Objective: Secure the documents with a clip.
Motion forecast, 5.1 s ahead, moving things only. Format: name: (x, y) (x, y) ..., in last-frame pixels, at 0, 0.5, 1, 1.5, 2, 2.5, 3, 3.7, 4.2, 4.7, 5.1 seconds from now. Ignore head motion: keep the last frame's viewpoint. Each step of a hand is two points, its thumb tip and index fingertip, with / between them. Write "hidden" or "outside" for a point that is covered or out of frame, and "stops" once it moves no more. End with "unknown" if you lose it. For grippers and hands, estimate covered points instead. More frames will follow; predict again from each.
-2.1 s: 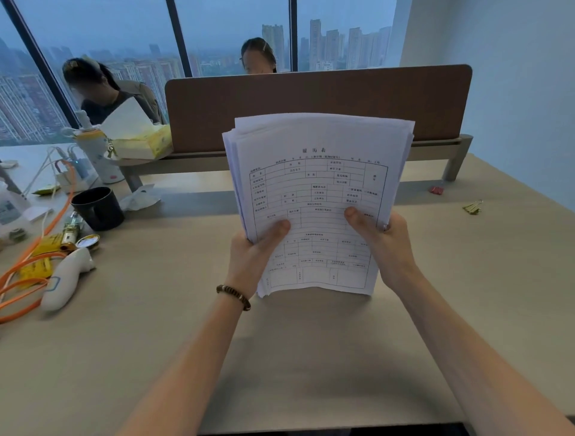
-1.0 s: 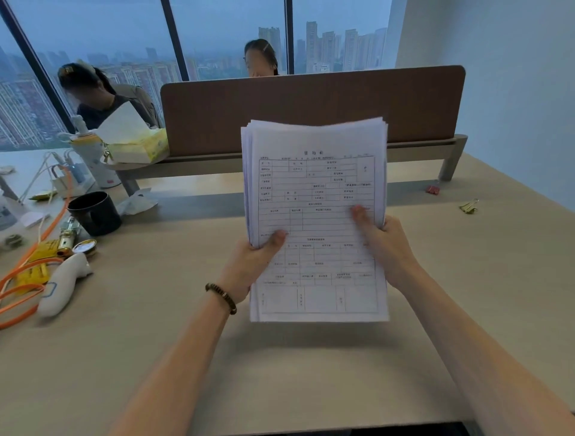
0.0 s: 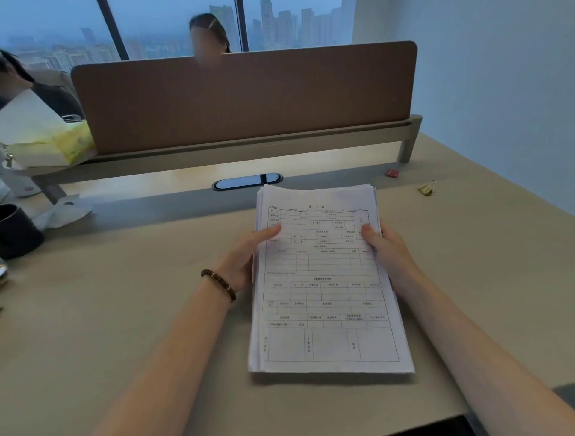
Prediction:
stack of printed forms: (323, 268) (365, 263) (370, 263) (385, 263) (389, 260) (389, 254) (387, 252) (388, 249) (388, 250) (388, 255) (388, 255)
yellow binder clip: (426, 190) (426, 190) (426, 190) (426, 190) (426, 190) (399, 177) (363, 182) (361, 184) (359, 187) (356, 188) (353, 189)
left hand: (284, 231)/(287, 231) (333, 214)/(340, 217) (347, 206)/(349, 212) (356, 201)/(357, 207) (355, 206)/(358, 213) (356, 200)/(360, 210) (351, 198)/(358, 209) (352, 197)/(357, 204) (353, 198)/(359, 201) (355, 200)/(359, 205) (354, 200)/(360, 206)
right hand: (364, 225)/(355, 224) (411, 202)/(401, 210) (413, 200)/(403, 200) (419, 196)/(409, 199) (425, 178)/(439, 179) (399, 172)/(399, 171) (363, 177)/(362, 178) (359, 177)/(357, 178) (355, 178)/(355, 182) (349, 178)/(351, 183) (347, 180)/(348, 184)

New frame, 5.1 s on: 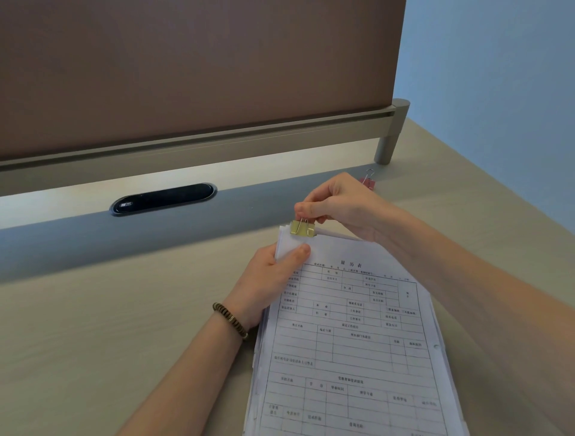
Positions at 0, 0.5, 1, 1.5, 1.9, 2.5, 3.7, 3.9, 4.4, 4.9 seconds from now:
stack of printed forms: (350, 342) (349, 345) (348, 344) (344, 340) (333, 334) (332, 332) (335, 336) stops
yellow binder clip: (303, 228) (301, 231) (317, 234) (309, 233) (292, 238) (291, 236) (293, 235) stops
pink binder clip: (367, 183) (367, 183) (367, 183) (367, 183) (367, 183) (362, 182) (347, 238) (347, 236) (347, 229) (339, 239)
left hand: (305, 247)/(314, 253) (304, 247)/(313, 256) (304, 244)/(311, 258) (305, 253)/(309, 248) (289, 257)/(293, 246) (289, 259)/(295, 251) (295, 257)/(300, 249) (298, 263)/(299, 251) stops
right hand: (295, 212)/(298, 218) (293, 213)/(297, 220) (308, 216)/(311, 224) (305, 204)/(303, 220) (368, 187)/(382, 177) (359, 177)/(365, 180) (344, 228)/(345, 230) (344, 226)/(343, 224) (343, 219)/(345, 218) (332, 230)/(335, 229)

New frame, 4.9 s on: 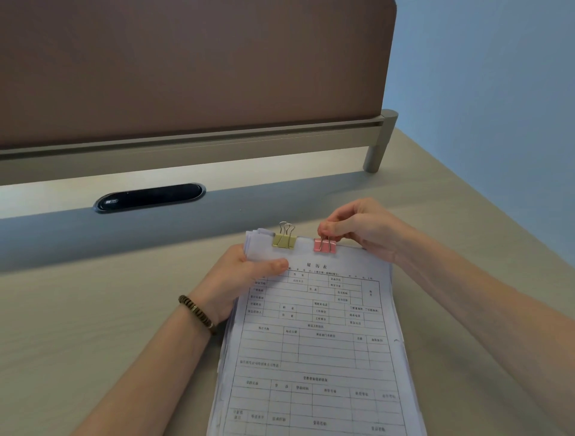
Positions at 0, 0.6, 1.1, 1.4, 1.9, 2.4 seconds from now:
stack of printed forms: (314, 343) (315, 342) (333, 327) (360, 314) (397, 275) (399, 267)
yellow binder clip: (284, 240) (281, 236) (278, 224) (301, 219) (337, 198) (338, 197)
pink binder clip: (324, 245) (351, 249) (360, 231) (389, 227) (434, 188) (418, 184)
left hand: (284, 266)/(289, 256) (282, 262)/(285, 256) (282, 249)/(289, 244) (296, 234)/(304, 235) (327, 216)/(321, 210) (326, 207)/(312, 198)
right hand: (320, 236)/(322, 236) (347, 234)/(347, 239) (366, 239)/(352, 246) (390, 233)/(382, 240) (419, 194)/(409, 204) (414, 185)/(413, 196)

